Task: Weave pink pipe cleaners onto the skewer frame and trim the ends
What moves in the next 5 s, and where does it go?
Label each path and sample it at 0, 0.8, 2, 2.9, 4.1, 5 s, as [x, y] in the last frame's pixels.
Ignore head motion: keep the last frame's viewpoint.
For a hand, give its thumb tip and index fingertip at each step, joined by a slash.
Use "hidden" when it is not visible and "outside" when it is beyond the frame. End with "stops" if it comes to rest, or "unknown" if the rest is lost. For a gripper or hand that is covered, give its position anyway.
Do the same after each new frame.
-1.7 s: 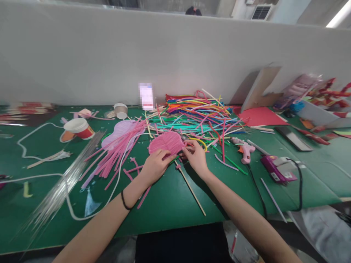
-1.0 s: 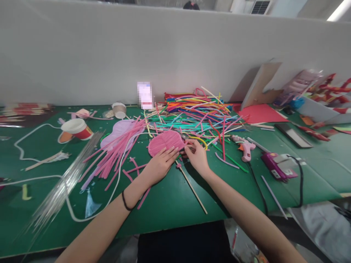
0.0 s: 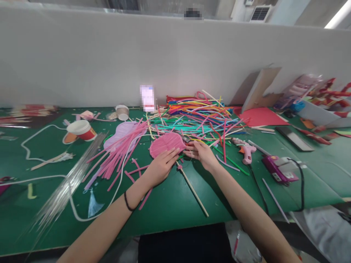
pink woven pipe-cleaner fan on a skewer: [168, 145] [167, 145] [167, 146] [169, 141] [158, 145] [158, 148]
left hand: [171, 164]/[181, 156] [173, 165]/[182, 159] [165, 159]/[172, 153] [153, 147]/[151, 137] stops
right hand: [192, 142]/[188, 143] [183, 146]/[182, 151] [183, 147]/[182, 152] [181, 144]/[181, 143] [170, 137]/[166, 132] [178, 134]/[178, 137]

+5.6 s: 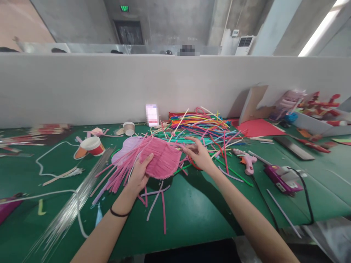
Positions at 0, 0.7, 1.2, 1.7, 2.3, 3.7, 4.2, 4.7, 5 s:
pink woven pipe-cleaner fan on a skewer: [161, 159] [168, 158] [172, 163] [171, 166] [170, 164] [178, 190] [172, 172] [179, 172] [179, 173]
left hand: [154, 154]/[154, 149] [161, 159]/[161, 152] [157, 156]/[157, 156] [169, 156]/[167, 154] [166, 153]/[165, 151] [174, 163]/[169, 169] [160, 152]/[161, 154] [173, 160]/[173, 157] [174, 162]/[172, 160]
right hand: [184, 150]/[184, 141] [185, 147]/[182, 147] [183, 154]/[182, 156] [179, 158]/[178, 159] [186, 157]/[182, 155] [177, 159]/[175, 159] [183, 158]/[181, 152] [182, 157]/[183, 147] [182, 157]/[182, 149]

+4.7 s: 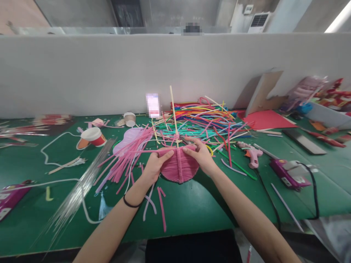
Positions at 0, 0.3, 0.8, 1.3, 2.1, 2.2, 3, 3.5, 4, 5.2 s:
pink woven pipe-cleaner fan on a skewer: [179, 164] [180, 166] [180, 164] [182, 166] [183, 163] [182, 164] [181, 164] [180, 165] [179, 166] [170, 146]
left hand: [174, 152]/[174, 150] [175, 154]/[172, 152] [172, 151]/[171, 150] [175, 153]/[174, 152] [166, 150]/[163, 143] [167, 150]/[165, 144] [168, 148]/[168, 146] [166, 147]/[166, 148] [164, 149]/[166, 149] [159, 148]/[164, 142]
right hand: [184, 149]/[184, 139] [184, 149]/[184, 141] [184, 148]/[189, 137] [180, 151]/[180, 151] [184, 148]/[184, 148] [184, 149]/[184, 148] [183, 150]/[182, 150] [182, 150]/[182, 149] [182, 150]/[181, 150] [188, 144]/[185, 141]

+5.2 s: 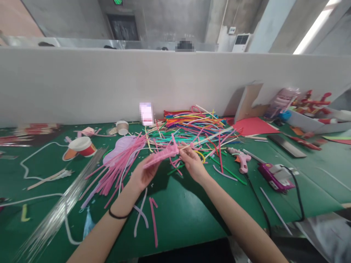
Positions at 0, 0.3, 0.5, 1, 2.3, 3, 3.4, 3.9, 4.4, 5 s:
pink woven pipe-cleaner fan on a skewer: [163, 154] [158, 150] [155, 151] [143, 149] [143, 149] [130, 148] [136, 149] [135, 151] [136, 151] [129, 150]
scissors with red and yellow handles: [196, 153] [196, 153] [196, 153] [195, 156] hidden [169, 173] [165, 176] [164, 177] [163, 179] [169, 169]
left hand: [152, 157]/[157, 150] [131, 149]/[151, 144] [143, 152]/[152, 146] [137, 151]/[138, 145] [137, 149]/[140, 144] [116, 146]/[127, 138] [117, 147]/[132, 139] [112, 149]/[127, 141] [112, 149]/[127, 140] [109, 149]/[123, 139]
right hand: [180, 152]/[178, 149] [177, 159]/[174, 153] [172, 165]/[166, 160] [191, 159]/[195, 154] unknown

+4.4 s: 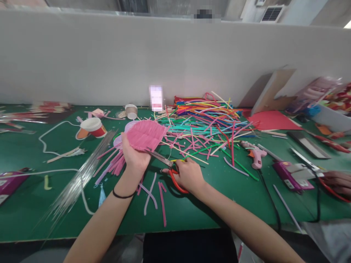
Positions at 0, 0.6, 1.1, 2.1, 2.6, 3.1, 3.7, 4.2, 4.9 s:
pink woven pipe-cleaner fan on a skewer: [146, 136] [139, 133] [140, 127] [157, 131] [163, 136] [166, 140] [158, 134] [151, 136] [151, 140]
scissors with red and yellow handles: [173, 166] [180, 156] [220, 135] [203, 138] [203, 138] [203, 138] [203, 138] [203, 138] [201, 141]
left hand: [123, 131]/[137, 123] [119, 131]/[133, 121] [118, 130]/[131, 123] [143, 134]/[154, 127] [150, 136]/[156, 131] [158, 140]/[155, 135] [134, 133]/[154, 127] [147, 138]/[160, 130] [142, 138]/[161, 133]
right hand: [164, 172]/[177, 169] [173, 159]/[182, 159] [213, 136]/[216, 136] [177, 149]/[175, 149] [187, 144]/[188, 147] [190, 141]/[190, 146] [181, 145]/[178, 150] [164, 166]/[162, 164] [202, 144]/[206, 144]

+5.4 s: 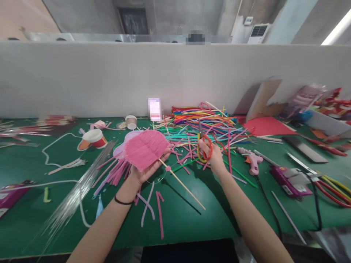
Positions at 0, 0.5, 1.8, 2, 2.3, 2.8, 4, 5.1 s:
pink woven pipe-cleaner fan on a skewer: [146, 149] [145, 148] [144, 152] [144, 151] [145, 150] [146, 149] [146, 149] [158, 155]
scissors with red and yellow handles: [202, 143] [200, 145] [189, 150] [189, 150] [190, 149] [191, 150] [191, 147] [195, 149]
right hand: [198, 142]/[201, 148] [194, 151]/[195, 148] [188, 156]/[194, 148] [187, 155]/[194, 147] [190, 155]/[194, 146] [192, 154]/[193, 148] [192, 146]/[192, 146] [181, 151]/[181, 158]

